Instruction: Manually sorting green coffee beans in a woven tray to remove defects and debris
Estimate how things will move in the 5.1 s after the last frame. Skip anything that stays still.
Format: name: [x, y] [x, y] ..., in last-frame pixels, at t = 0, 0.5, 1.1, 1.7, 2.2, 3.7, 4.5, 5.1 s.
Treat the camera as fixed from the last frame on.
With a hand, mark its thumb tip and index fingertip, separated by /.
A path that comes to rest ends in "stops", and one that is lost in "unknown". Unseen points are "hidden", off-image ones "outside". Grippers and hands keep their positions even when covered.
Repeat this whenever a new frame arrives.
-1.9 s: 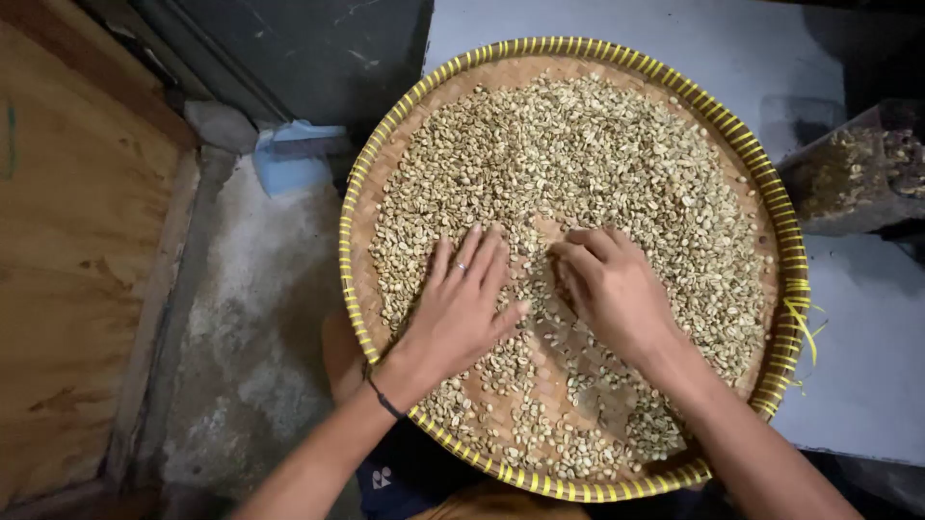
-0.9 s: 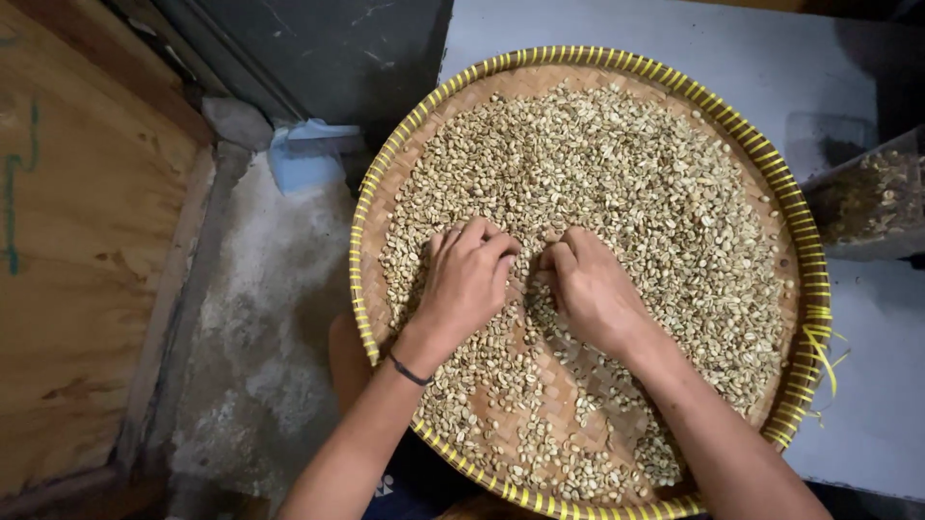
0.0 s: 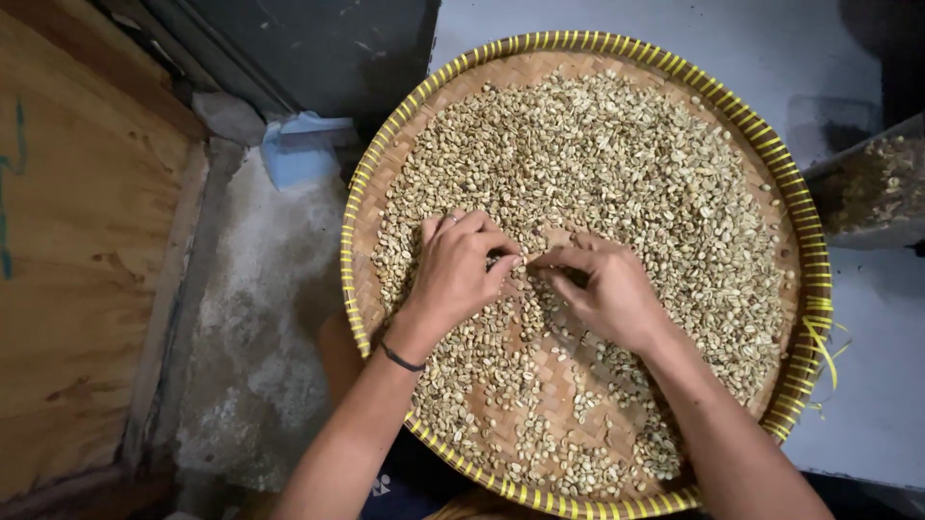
left hand: [508, 261]/[513, 256] [500, 240]/[498, 250] [461, 244]/[477, 242] [485, 281]/[494, 271] [471, 267]/[484, 261] [465, 240]/[474, 257] [493, 272]/[498, 269] [522, 238]/[529, 232]
right hand: [550, 285]/[538, 274] [547, 271]/[549, 262] [522, 287]/[509, 281] [525, 303]/[531, 292] [524, 287]/[508, 275] [513, 288]/[503, 283] [542, 249]/[532, 243] [542, 272]/[542, 260]

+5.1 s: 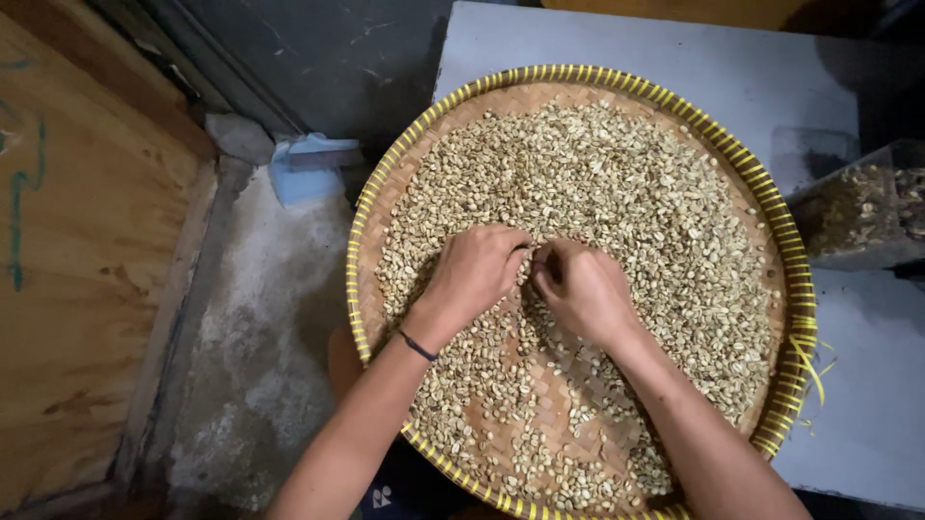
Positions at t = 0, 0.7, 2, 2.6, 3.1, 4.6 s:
left hand: [518, 255]/[525, 250] [533, 263]/[538, 261] [517, 270]/[516, 269] [508, 266]/[517, 256] [517, 287]/[523, 285] [503, 271]/[510, 267]
right hand: [537, 288]/[538, 277] [588, 245]/[557, 248] [557, 228]/[553, 217] [594, 243]/[584, 231] [565, 271]/[546, 257] [569, 241]/[551, 237]

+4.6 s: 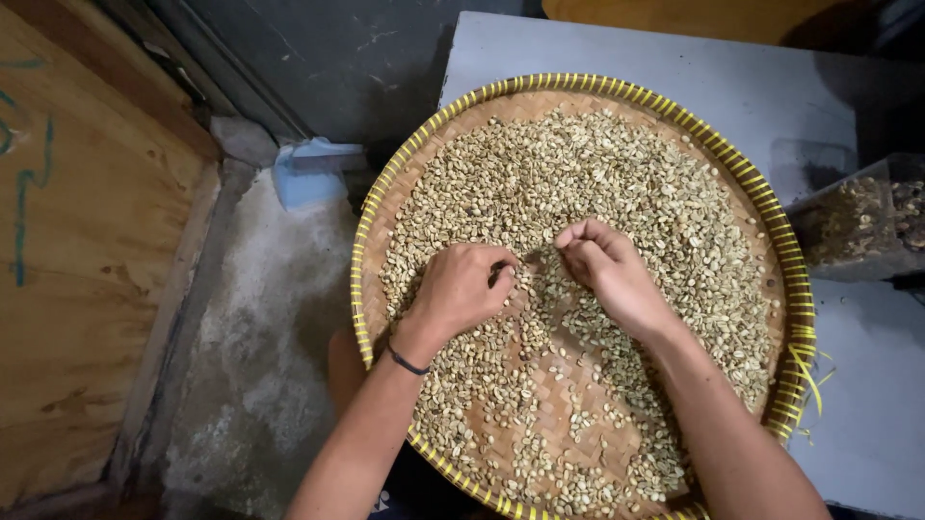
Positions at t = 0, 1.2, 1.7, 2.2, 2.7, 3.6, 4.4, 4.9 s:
small handful of defective coffee beans: [575, 260] hidden hidden [578, 268] [600, 259] hidden hidden [610, 266]
left hand: [507, 276]/[513, 272] [513, 290]/[506, 286] [494, 243]/[503, 255] [495, 255]/[503, 250] [517, 257]/[519, 254] [521, 285]/[529, 285] [533, 293]/[543, 291] [541, 300]/[544, 301]
right hand: [573, 247]/[556, 244] [551, 272]/[534, 272] [527, 293]/[532, 283] [575, 256]/[564, 257] [594, 245]/[580, 242] [566, 290]/[556, 284] [588, 327]/[573, 314] [599, 299]/[591, 281]

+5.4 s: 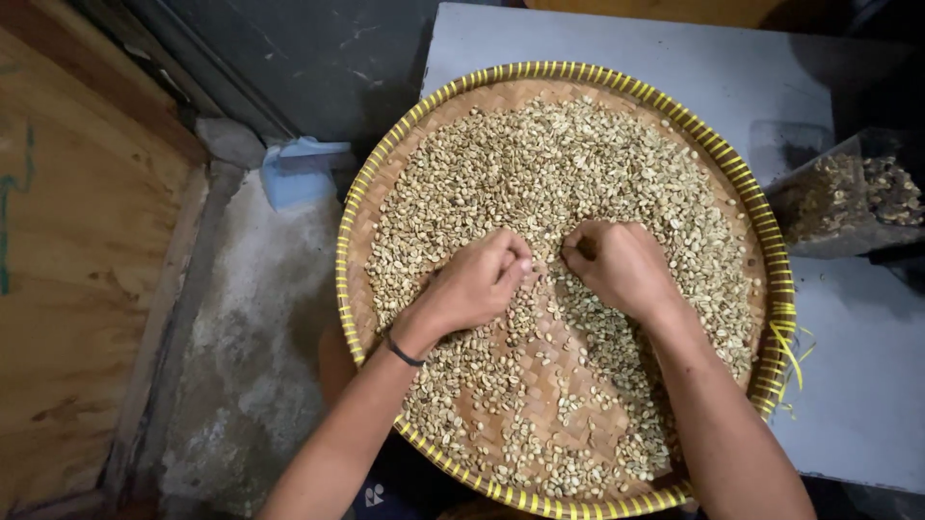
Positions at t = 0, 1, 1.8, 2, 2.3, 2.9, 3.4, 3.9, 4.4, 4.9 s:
small handful of defective coffee beans: hidden hidden [570, 246] hidden hidden hidden hidden hidden hidden [525, 297]
left hand: [519, 264]/[527, 259] [477, 240]/[487, 232] [493, 249]/[500, 246] [495, 250]/[495, 252] [481, 216]/[489, 220] [461, 243]/[475, 244] [474, 291]/[481, 287] [463, 263]/[470, 269] [421, 295]/[443, 293] [449, 316]/[459, 308]
right hand: [562, 268]/[567, 259] [556, 250]/[561, 244] [565, 239]/[567, 229] [562, 244]/[539, 251] [503, 277]/[496, 267] [542, 255]/[538, 249] [547, 278]/[534, 296] [500, 355]/[502, 353] [529, 350]/[531, 347] [519, 297]/[518, 287]

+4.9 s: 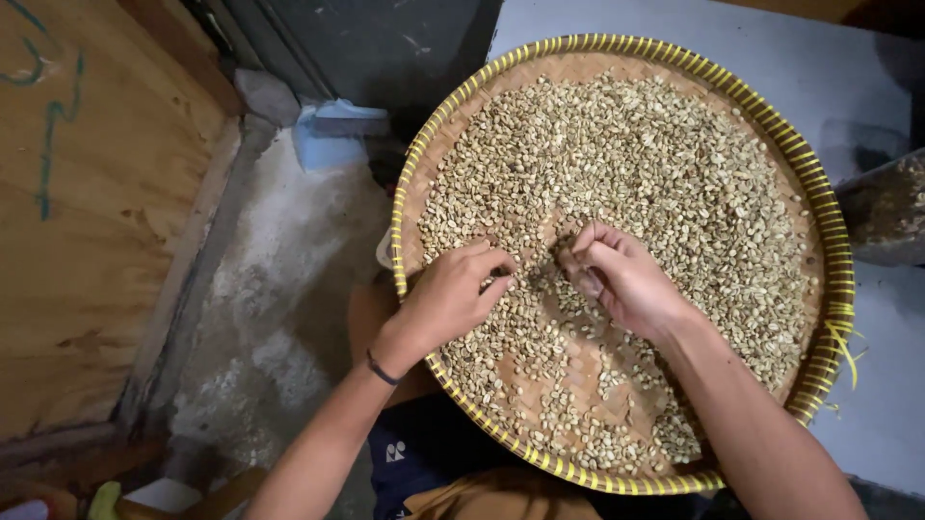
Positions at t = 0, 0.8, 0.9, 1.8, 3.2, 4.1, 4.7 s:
small handful of defective coffee beans: [585, 266] hidden hidden [582, 266] [567, 270] hidden hidden
left hand: [505, 277]/[514, 270] [487, 237]/[491, 246] [485, 242]/[491, 247] [491, 278]/[499, 280] [499, 299]/[500, 301] [509, 314]/[513, 316] [508, 274]/[511, 277]
right hand: [579, 265]/[579, 255] [524, 291]/[514, 280] [533, 292]/[525, 273] [577, 250]/[573, 260] [564, 268]/[552, 267] [554, 280]/[548, 283] [550, 344]/[542, 342]

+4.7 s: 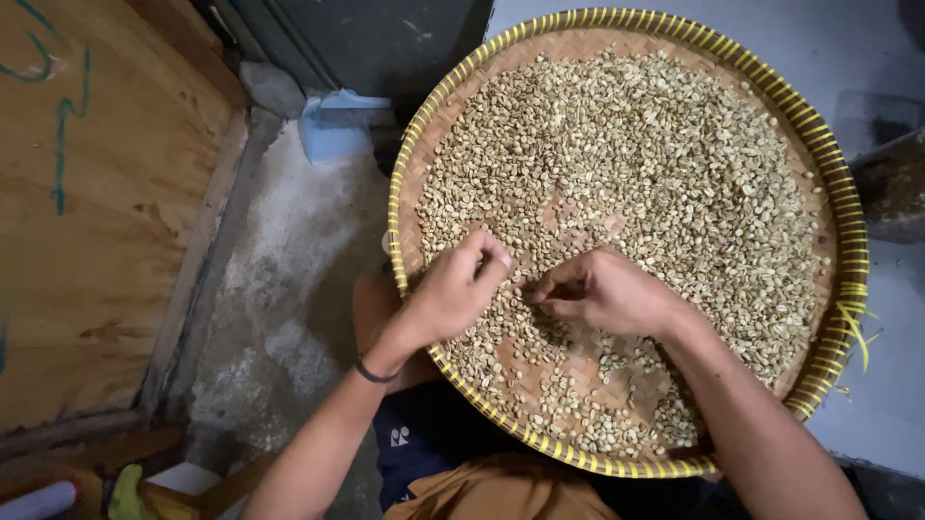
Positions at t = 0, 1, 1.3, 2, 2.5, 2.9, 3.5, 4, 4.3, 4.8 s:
small handful of defective coffee beans: hidden hidden hidden [570, 288] hidden hidden hidden hidden hidden [607, 290]
left hand: [503, 257]/[507, 261] [520, 276]/[516, 289] [508, 243]/[510, 245] [496, 309]/[494, 309] [505, 263]/[502, 274] [513, 269]/[520, 268] [503, 293]/[509, 294] [515, 270]/[516, 285] [506, 255]/[514, 261] [527, 283]/[537, 280]
right hand: [546, 328]/[538, 326] [566, 267]/[546, 285] [522, 322]/[519, 317] [550, 322]/[542, 319] [558, 299]/[544, 289] [542, 338]/[534, 327] [598, 303]/[574, 316] [557, 328]/[559, 324] [560, 338]/[553, 325] [606, 293]/[596, 289]

